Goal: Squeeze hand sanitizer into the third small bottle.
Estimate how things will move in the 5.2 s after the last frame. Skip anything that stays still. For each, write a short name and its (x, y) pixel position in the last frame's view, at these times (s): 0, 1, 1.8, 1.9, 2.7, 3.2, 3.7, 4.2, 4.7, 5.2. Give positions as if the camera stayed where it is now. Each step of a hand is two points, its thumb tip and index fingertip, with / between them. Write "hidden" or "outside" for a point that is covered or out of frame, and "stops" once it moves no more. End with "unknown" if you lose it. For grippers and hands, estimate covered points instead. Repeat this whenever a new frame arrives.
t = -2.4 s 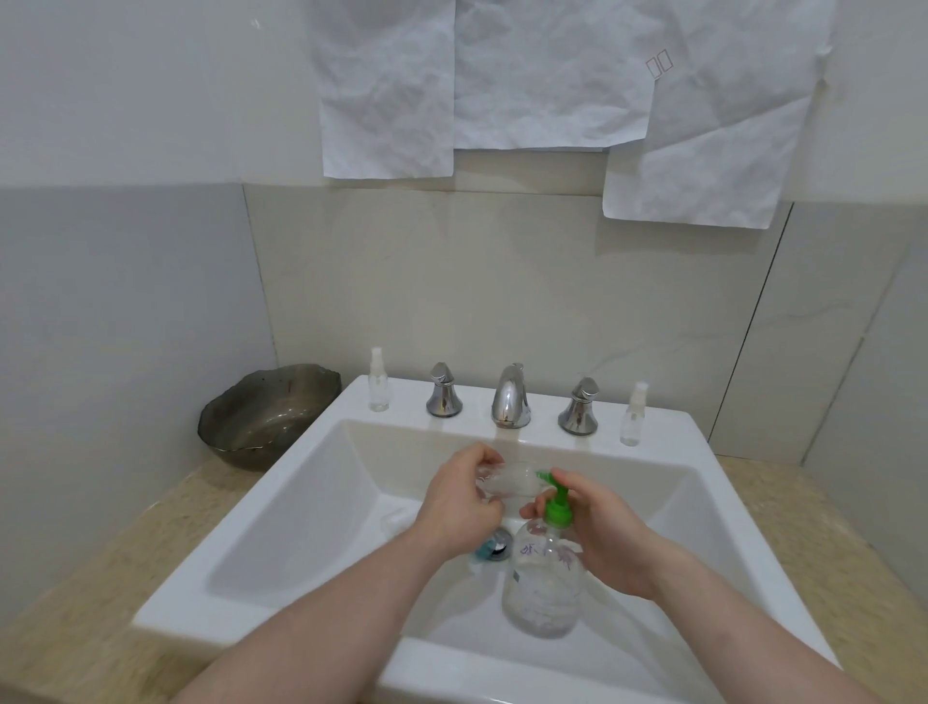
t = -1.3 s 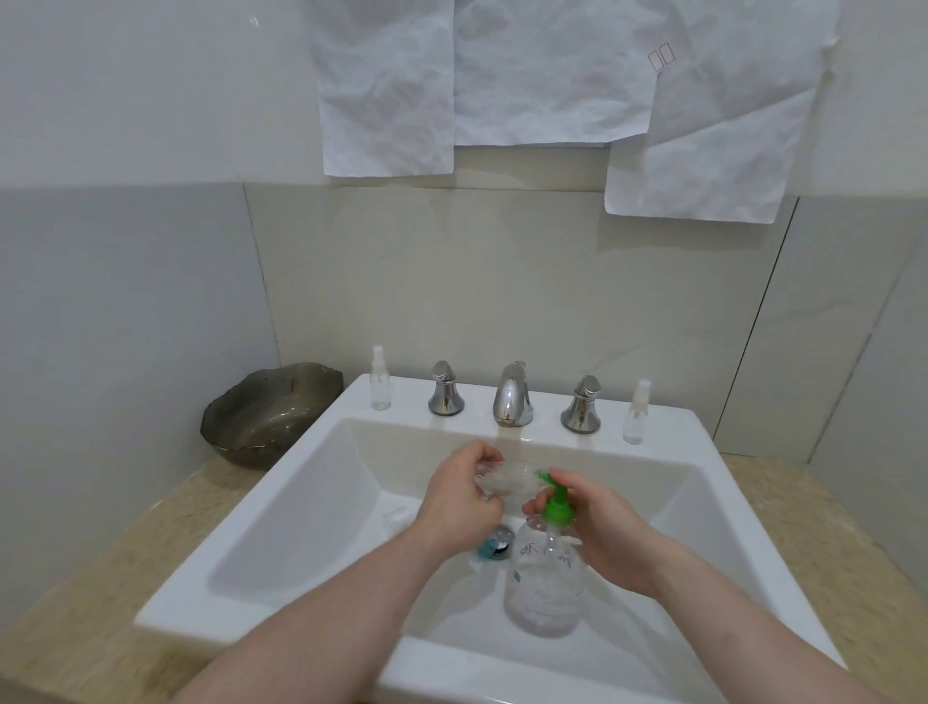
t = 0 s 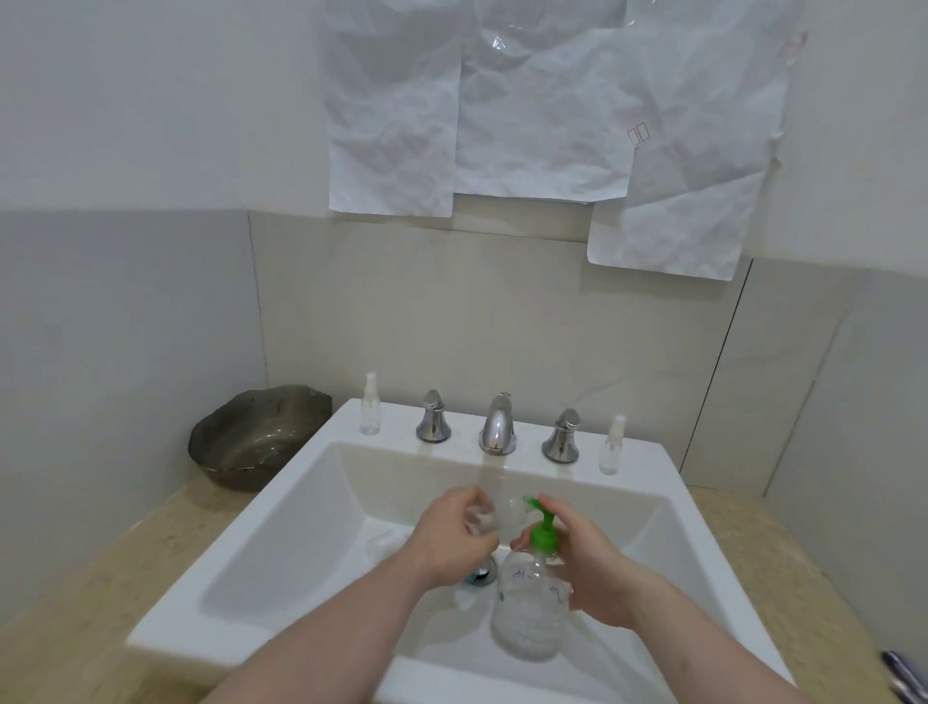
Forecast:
clear hand sanitizer bottle with green pump: (532, 598) (540, 604) (543, 605) (544, 606) (549, 609) (542, 607) (538, 604) stops
left hand: (488, 537)/(493, 514) (493, 536)/(505, 504) (504, 538)/(503, 501) (505, 539)/(504, 502) (512, 548)/(504, 509) (512, 546)/(503, 507) (511, 545)/(504, 506) (507, 539)/(501, 502) stops
right hand: (535, 499)/(524, 543) (553, 503)/(532, 531) (554, 501)/(531, 531) (555, 504)/(533, 534) (560, 501)/(533, 528) (554, 502)/(529, 533) (553, 501)/(526, 535) (549, 500)/(520, 532) stops

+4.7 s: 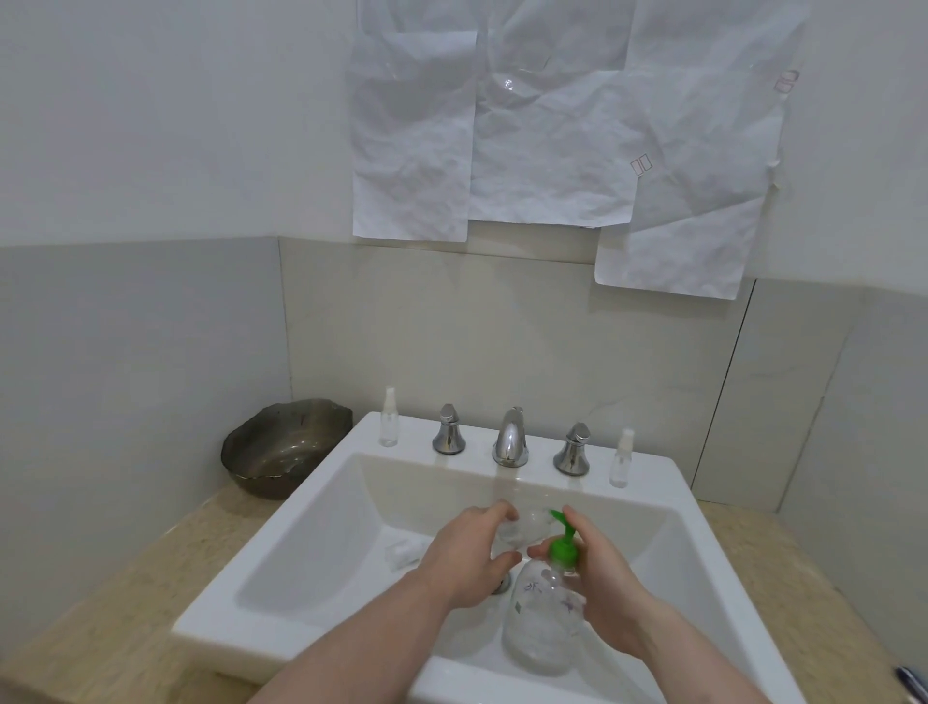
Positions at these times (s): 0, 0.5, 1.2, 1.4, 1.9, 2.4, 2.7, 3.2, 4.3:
small clear plastic bottle: (522, 531) (519, 531) (518, 533) (519, 530) (516, 531) (497, 535) (501, 533) stops
left hand: (519, 547)/(515, 511) (519, 547)/(513, 511) (517, 549)/(511, 514) (519, 547)/(510, 512) (517, 549)/(508, 514) (507, 553)/(498, 525) (501, 557)/(497, 528) (503, 555)/(498, 524) (504, 551)/(500, 520)
right hand: (559, 510)/(535, 547) (556, 509)/(529, 546) (552, 516)/(533, 546) (553, 507)/(529, 544) (555, 503)/(528, 543) (551, 518)/(543, 513) (546, 525)/(537, 521) (552, 533)/(540, 518) (542, 541)/(540, 530)

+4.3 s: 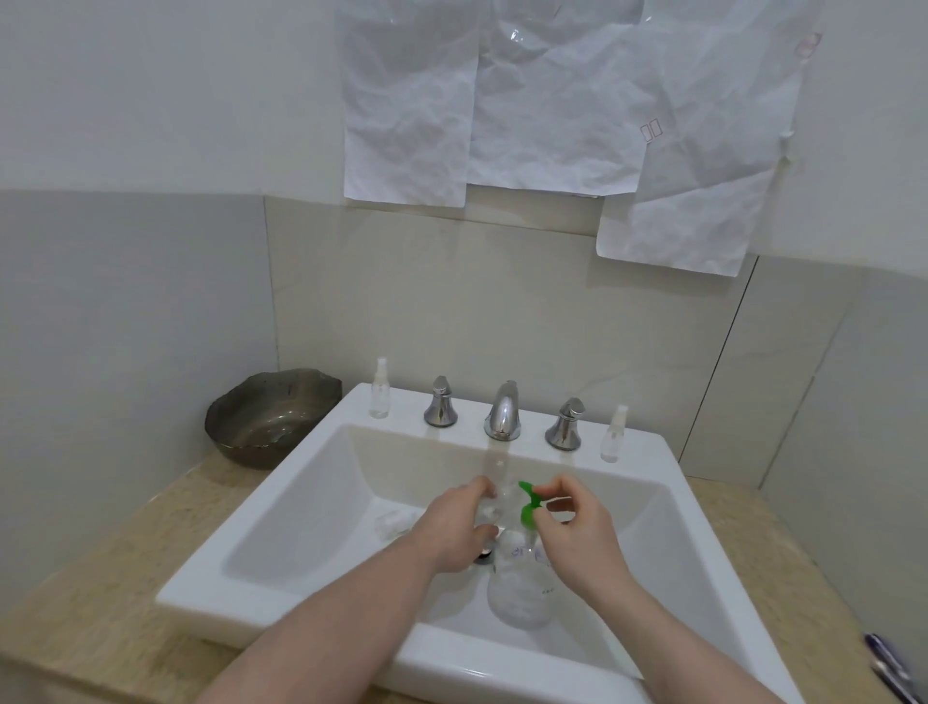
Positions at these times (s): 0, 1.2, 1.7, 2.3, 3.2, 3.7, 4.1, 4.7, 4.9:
right hand: (534, 514)/(534, 503) (531, 487)/(512, 509) (532, 485)/(510, 505) (531, 481)/(509, 506) (533, 481)/(508, 503) (530, 483)/(510, 509) stops

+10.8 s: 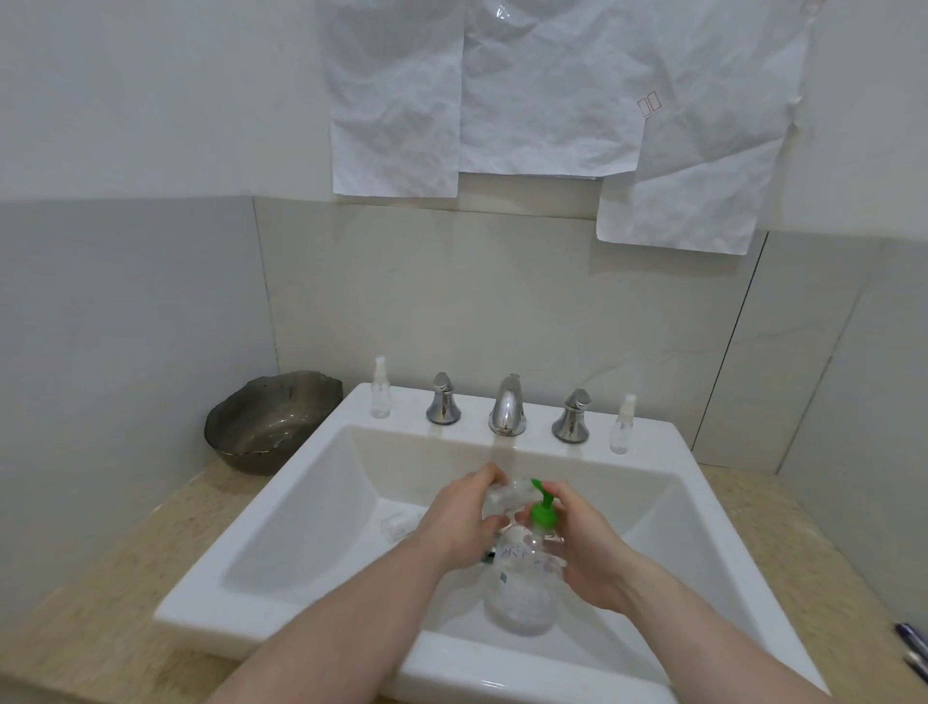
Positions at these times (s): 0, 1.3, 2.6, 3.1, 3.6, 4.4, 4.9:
left hand: (505, 511)/(501, 479) (494, 523)/(495, 501) (486, 521)/(484, 502) (484, 508)/(498, 479) stops
right hand: (532, 486)/(517, 513) (532, 471)/(513, 499) (528, 476)/(514, 504) (529, 481)/(517, 504) (528, 483)/(513, 503) (531, 476)/(508, 501) (530, 476)/(506, 497)

